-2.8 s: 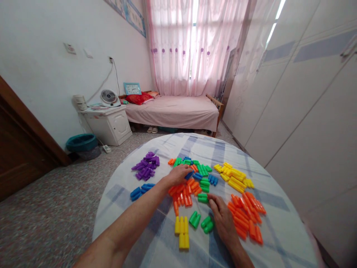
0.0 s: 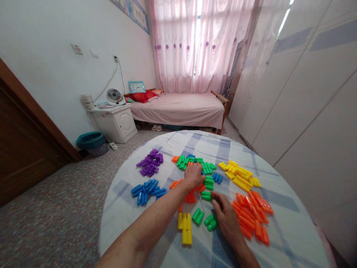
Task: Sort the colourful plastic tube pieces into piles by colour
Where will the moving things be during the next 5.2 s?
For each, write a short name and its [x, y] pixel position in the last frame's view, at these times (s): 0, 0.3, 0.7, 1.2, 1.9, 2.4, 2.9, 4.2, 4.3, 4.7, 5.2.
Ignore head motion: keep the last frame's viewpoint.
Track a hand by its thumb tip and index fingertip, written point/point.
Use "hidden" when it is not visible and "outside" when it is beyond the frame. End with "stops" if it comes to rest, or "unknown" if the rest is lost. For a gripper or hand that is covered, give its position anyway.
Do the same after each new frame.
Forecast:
blue tube piece: [202, 173] [172, 166] [144, 180] [141, 179] stops
blue tube piece: [218, 178] [218, 178] [218, 178] [218, 178] [218, 178] [218, 178] [221, 179] [140, 194] stops
green tube piece: [211, 223] [211, 223] [211, 223] [211, 223] [211, 223] [211, 223] [211, 223] [208, 223] [210, 222] [204, 210] [199, 193]
bunch of orange tube pieces: [176, 185] [176, 185] [176, 185] [176, 185] [185, 185] stops
left hand: [202, 174]/[201, 170] [177, 169]/[175, 161] [141, 179]/[140, 176] [178, 195]/[177, 182] [180, 178]/[179, 172] [202, 180]/[206, 173] [222, 182]/[222, 177] [179, 176]/[182, 174] [179, 177]/[183, 177] [179, 175]/[184, 177] [177, 171]/[182, 173]
right hand: [213, 200]/[209, 194] [213, 200]/[209, 194] [213, 200]/[209, 194] [213, 201]/[210, 195] [213, 201]/[209, 194] [213, 199]/[209, 194] [217, 198]/[212, 196] [206, 229]/[202, 211] [207, 227]/[203, 212] [203, 215]/[198, 202] [201, 172]/[198, 168]

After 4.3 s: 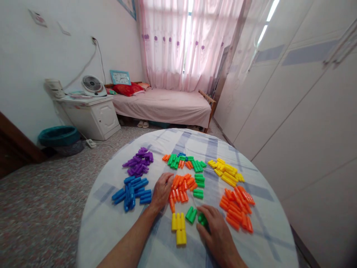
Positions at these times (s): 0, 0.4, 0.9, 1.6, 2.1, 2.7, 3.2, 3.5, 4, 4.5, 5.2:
green tube piece: [202, 219] [197, 208] [192, 192] stops
bunch of orange tube pieces: [178, 182] [178, 182] [178, 182] [184, 179] [215, 208] stops
orange tube piece: [191, 183] [191, 183] [191, 183] [191, 183] [191, 183] [186, 181] [223, 190] [219, 183] [219, 183] hidden hidden
bunch of orange tube pieces: hidden hidden hidden hidden [182, 179] [182, 179] [182, 179] [182, 179] [180, 177] [200, 178] [224, 197]
left hand: [172, 177]/[175, 176] [172, 174]/[177, 176] [169, 171]/[175, 172] stops
right hand: [200, 224]/[196, 209] [196, 212]/[191, 200] [193, 170]/[190, 166] [184, 187]/[184, 174] [214, 210]/[213, 196] [189, 184]/[187, 177] [226, 193]/[222, 186] [199, 185]/[196, 174] [180, 183]/[176, 175] [199, 186]/[195, 177] [219, 198]/[218, 187]

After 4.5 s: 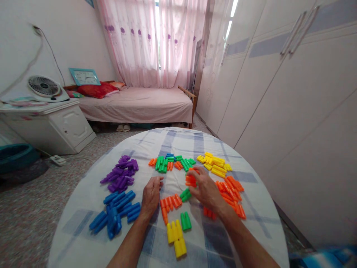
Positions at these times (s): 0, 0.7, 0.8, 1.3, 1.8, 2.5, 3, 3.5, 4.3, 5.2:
bunch of orange tube pieces: [191, 179] [218, 194] hidden hidden hidden hidden hidden hidden hidden hidden
orange tube piece: [176, 200] [176, 200] [176, 200] [179, 198] [237, 199] hidden hidden hidden hidden hidden
orange tube piece: [166, 206] [166, 206] [166, 206] [166, 206] [166, 206] [164, 208] [233, 196] hidden hidden hidden
pile of yellow tube pieces: [214, 164] [214, 164] [214, 164] [214, 164] [214, 164] [214, 164] [214, 164] [214, 164] [206, 157] [205, 151]
right hand: [192, 187]/[187, 177] [213, 194]/[210, 182] [197, 200]/[191, 189] [179, 201]/[175, 193] [238, 198]/[236, 191] [168, 208]/[163, 201] [228, 193]/[227, 183] [246, 190]/[243, 184] [211, 166]/[216, 156] [194, 158]/[190, 156]

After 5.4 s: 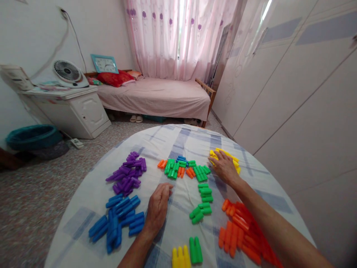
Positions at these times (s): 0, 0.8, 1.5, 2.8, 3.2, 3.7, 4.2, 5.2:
orange tube piece: [181, 172] [181, 172] [181, 175] [229, 193] [230, 186] [230, 186] [229, 186] hidden
right hand: [212, 165]/[208, 160] [188, 176]/[187, 176] [182, 177]/[180, 174] [244, 200]/[237, 187] [253, 214]/[247, 199] [245, 207]/[238, 194] [226, 202]/[221, 191] unknown

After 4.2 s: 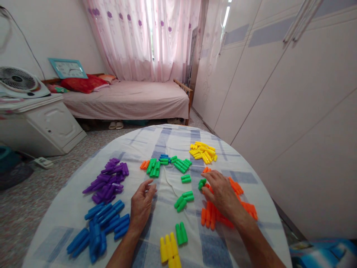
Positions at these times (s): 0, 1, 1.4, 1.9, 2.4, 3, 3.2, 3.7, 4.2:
green tube piece: [202, 184] [202, 184] [202, 183] [187, 180] stops
orange tube piece: [144, 165] [144, 165] [144, 165] [144, 165] [143, 165] [141, 176] [141, 176] [143, 173] [223, 174]
left hand: [155, 184]/[154, 181] [157, 185]/[155, 184] stops

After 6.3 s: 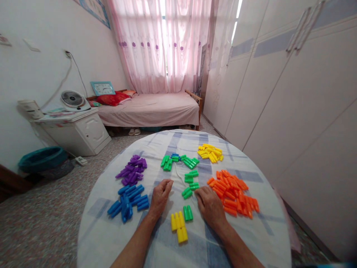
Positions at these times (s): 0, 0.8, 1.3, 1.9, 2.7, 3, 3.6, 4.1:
green tube piece: [188, 214] [188, 215] [189, 182] [192, 179] stops
bunch of green tube pieces: [167, 163] [167, 163] [167, 163] [167, 163] [167, 163] [168, 161] [175, 171] [174, 173]
left hand: [172, 182]/[174, 184] [173, 183]/[177, 183] [173, 182]/[178, 182] [171, 181]/[176, 181] [171, 174]/[172, 169] [172, 161]/[168, 155] [175, 159]/[177, 155] [176, 161]/[178, 155]
right hand: [199, 195]/[195, 195] [191, 220]/[184, 211] [191, 190]/[187, 180] [184, 201]/[178, 197] [181, 202]/[175, 192] [182, 202]/[176, 194] [184, 199]/[179, 198] [186, 196]/[181, 196]

